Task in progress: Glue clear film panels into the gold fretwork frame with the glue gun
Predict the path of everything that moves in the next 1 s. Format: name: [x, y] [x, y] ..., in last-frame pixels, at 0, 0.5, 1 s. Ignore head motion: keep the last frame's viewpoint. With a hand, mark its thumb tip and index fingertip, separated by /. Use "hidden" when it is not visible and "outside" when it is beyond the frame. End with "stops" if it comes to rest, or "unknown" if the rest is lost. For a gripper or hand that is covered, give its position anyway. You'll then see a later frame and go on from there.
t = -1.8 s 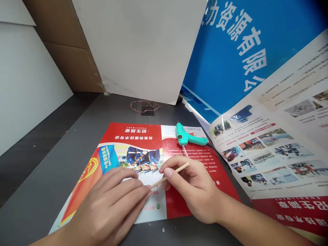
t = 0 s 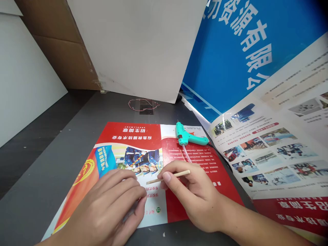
left hand: [141, 190]/[148, 199] [145, 219]/[151, 231] [152, 234]/[159, 244]

